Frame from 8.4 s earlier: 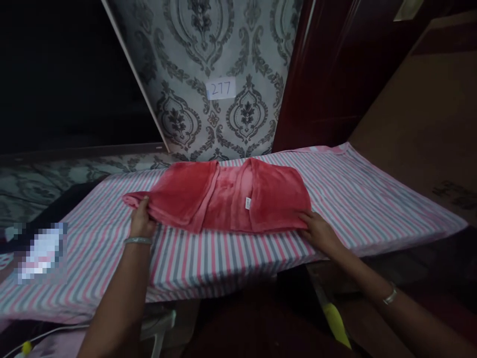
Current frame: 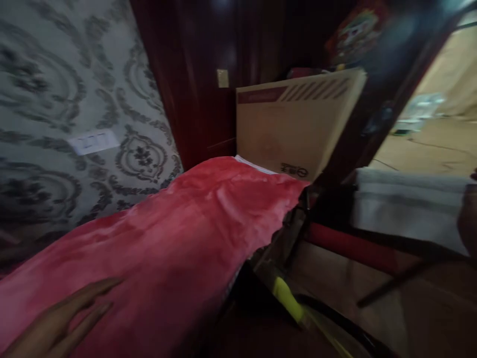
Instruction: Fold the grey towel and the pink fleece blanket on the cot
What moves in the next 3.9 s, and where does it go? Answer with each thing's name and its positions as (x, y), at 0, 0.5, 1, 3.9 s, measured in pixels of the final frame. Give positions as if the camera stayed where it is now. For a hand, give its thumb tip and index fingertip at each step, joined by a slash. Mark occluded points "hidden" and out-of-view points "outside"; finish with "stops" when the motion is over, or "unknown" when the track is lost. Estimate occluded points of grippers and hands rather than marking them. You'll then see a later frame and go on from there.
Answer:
grey towel with woven band: (410, 204) (432, 211) (393, 79) (179, 264)

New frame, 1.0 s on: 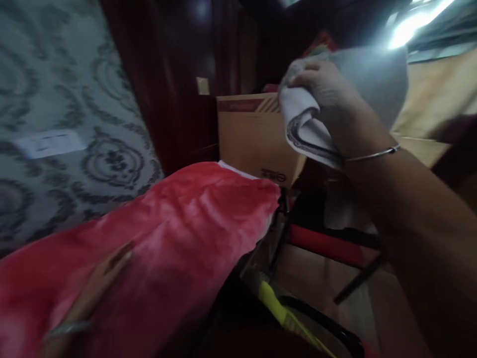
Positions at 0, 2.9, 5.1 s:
grey towel with woven band: (347, 99) (156, 281) (168, 238)

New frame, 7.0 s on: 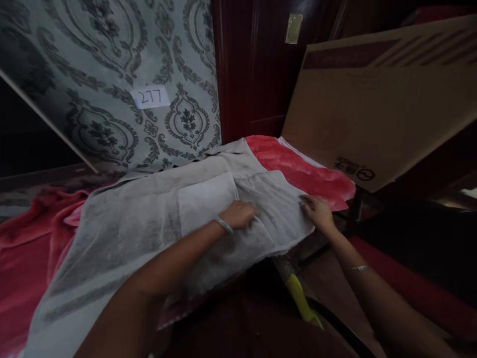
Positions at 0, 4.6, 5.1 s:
plain grey towel: (242, 219) (193, 223) (193, 223)
left hand: (247, 216)/(251, 219) (45, 325)/(45, 318) (132, 329)/(137, 302)

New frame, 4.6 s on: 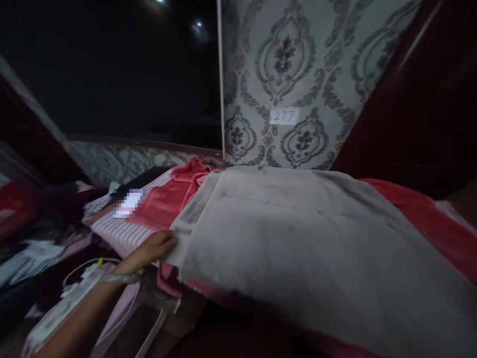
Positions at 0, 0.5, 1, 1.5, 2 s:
left hand: (183, 225)/(183, 222) (207, 266)/(214, 252) (147, 230)/(147, 228) (138, 236)/(143, 229) (165, 236)/(169, 239)

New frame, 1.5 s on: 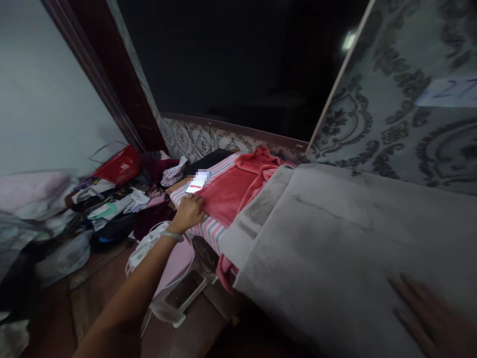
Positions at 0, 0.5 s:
left hand: (203, 213)/(207, 207) (228, 223)/(230, 226)
right hand: (395, 317)/(393, 281) (393, 306)/(385, 276)

